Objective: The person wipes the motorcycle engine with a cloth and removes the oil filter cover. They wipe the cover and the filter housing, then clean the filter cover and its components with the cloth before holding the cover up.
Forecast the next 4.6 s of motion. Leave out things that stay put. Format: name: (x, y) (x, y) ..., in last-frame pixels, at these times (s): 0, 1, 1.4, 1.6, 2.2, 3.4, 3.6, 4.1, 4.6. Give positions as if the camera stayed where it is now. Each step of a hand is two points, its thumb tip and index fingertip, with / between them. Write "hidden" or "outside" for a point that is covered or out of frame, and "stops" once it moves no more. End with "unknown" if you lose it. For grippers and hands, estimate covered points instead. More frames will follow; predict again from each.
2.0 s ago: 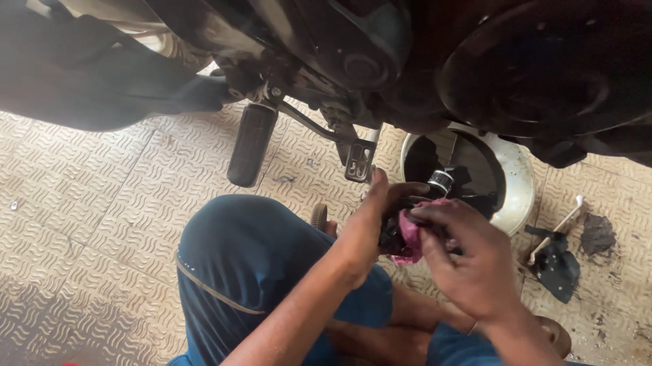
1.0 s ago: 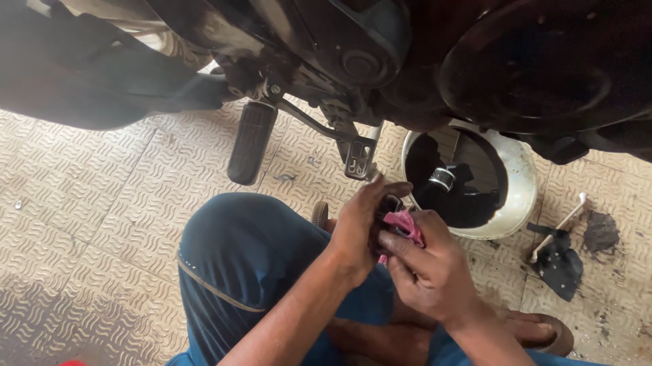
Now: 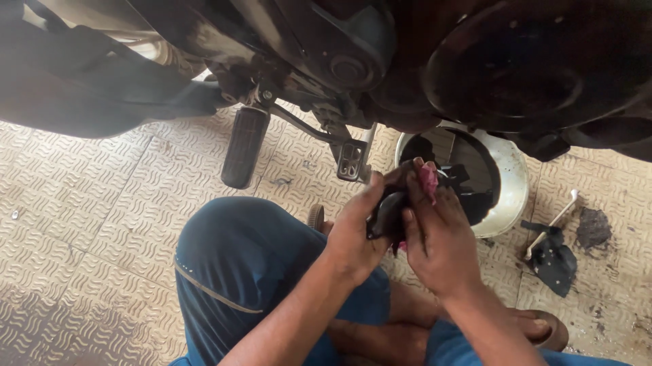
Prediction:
pink oil-stained cloth: (427, 187) (427, 212) (450, 195) (474, 211) (425, 202) (412, 219) (414, 238) (424, 224) (465, 209)
round metal oil filter cover: (390, 213) (389, 205) (407, 203) (414, 209) (390, 211) (386, 227) (386, 238) (403, 224) (420, 222)
left hand: (365, 175)/(406, 176) (369, 173)/(392, 152) (416, 211)/(419, 192) (423, 225)/(429, 189) (405, 228)/(413, 204) (405, 241)/(410, 239) (404, 257)/(410, 246) (424, 242)/(426, 229) (425, 238)/(427, 205)
right hand: (402, 215)/(405, 178) (417, 214)/(421, 196) (441, 212)/(441, 191) (500, 198)/(493, 178) (422, 221)/(417, 196) (414, 235)/(409, 219) (422, 248)/(409, 228) (425, 210)/(420, 198) (483, 195)/(474, 184)

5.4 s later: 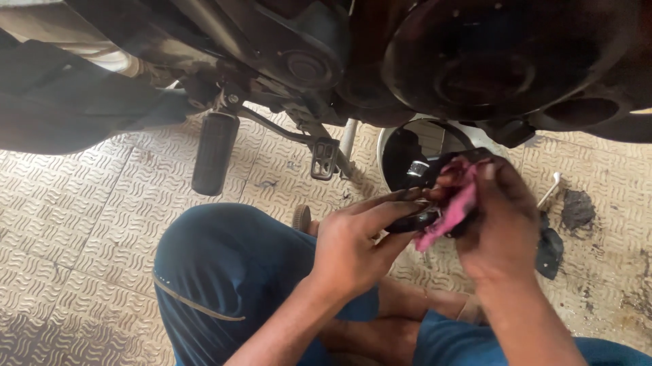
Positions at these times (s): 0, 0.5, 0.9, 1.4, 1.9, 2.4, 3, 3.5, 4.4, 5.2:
pink oil-stained cloth: (455, 199) (456, 208) (427, 220) (437, 217) (440, 206) (404, 219) (393, 239) (397, 210) (381, 213) (400, 232)
round metal oil filter cover: (413, 219) (407, 216) (400, 212) (398, 211) (394, 221) (377, 223) (375, 220) (384, 232) (363, 217) (369, 221)
left hand: (410, 233)/(414, 206) (402, 228)/(407, 200) (393, 220)/(406, 199) (377, 216)/(389, 156) (351, 187)/(388, 159) (355, 185)/(398, 165) (347, 173)/(393, 160) (360, 176)/(411, 173) (342, 172)/(385, 160) (343, 171)/(392, 164)
right hand: (484, 167)/(468, 165) (480, 204)/(459, 190) (439, 196)/(426, 178) (433, 198)/(437, 179) (448, 191)/(449, 181) (398, 228)/(396, 209) (406, 269)/(390, 261) (395, 229)/(391, 208) (383, 241)/(383, 228) (391, 262)/(389, 248)

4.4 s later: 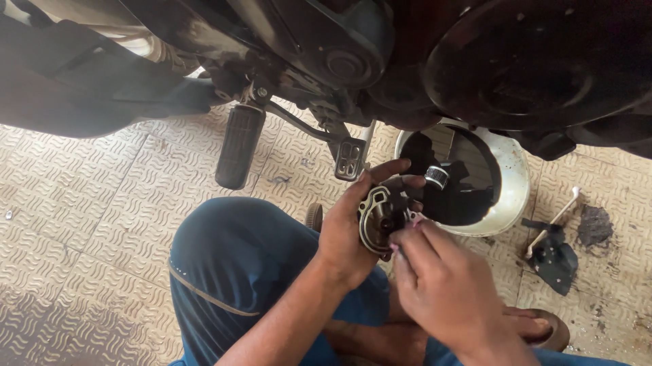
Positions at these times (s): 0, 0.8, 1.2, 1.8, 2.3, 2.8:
pink oil-stained cloth: (401, 219) (416, 239) (422, 247) stops
round metal oil filter cover: (382, 221) (389, 225) (389, 226) (395, 229) (401, 229) (402, 231)
left hand: (364, 173)/(408, 165) (367, 173)/(416, 169) (367, 169)/(422, 173) (373, 172)/(428, 179) (384, 177)/(431, 184) (389, 194)/(419, 205)
right hand: (401, 247)/(402, 233) (404, 269)/(402, 255) (442, 266)/(443, 260) (446, 247)/(445, 237) (440, 235)/(448, 219) (411, 273)/(420, 224)

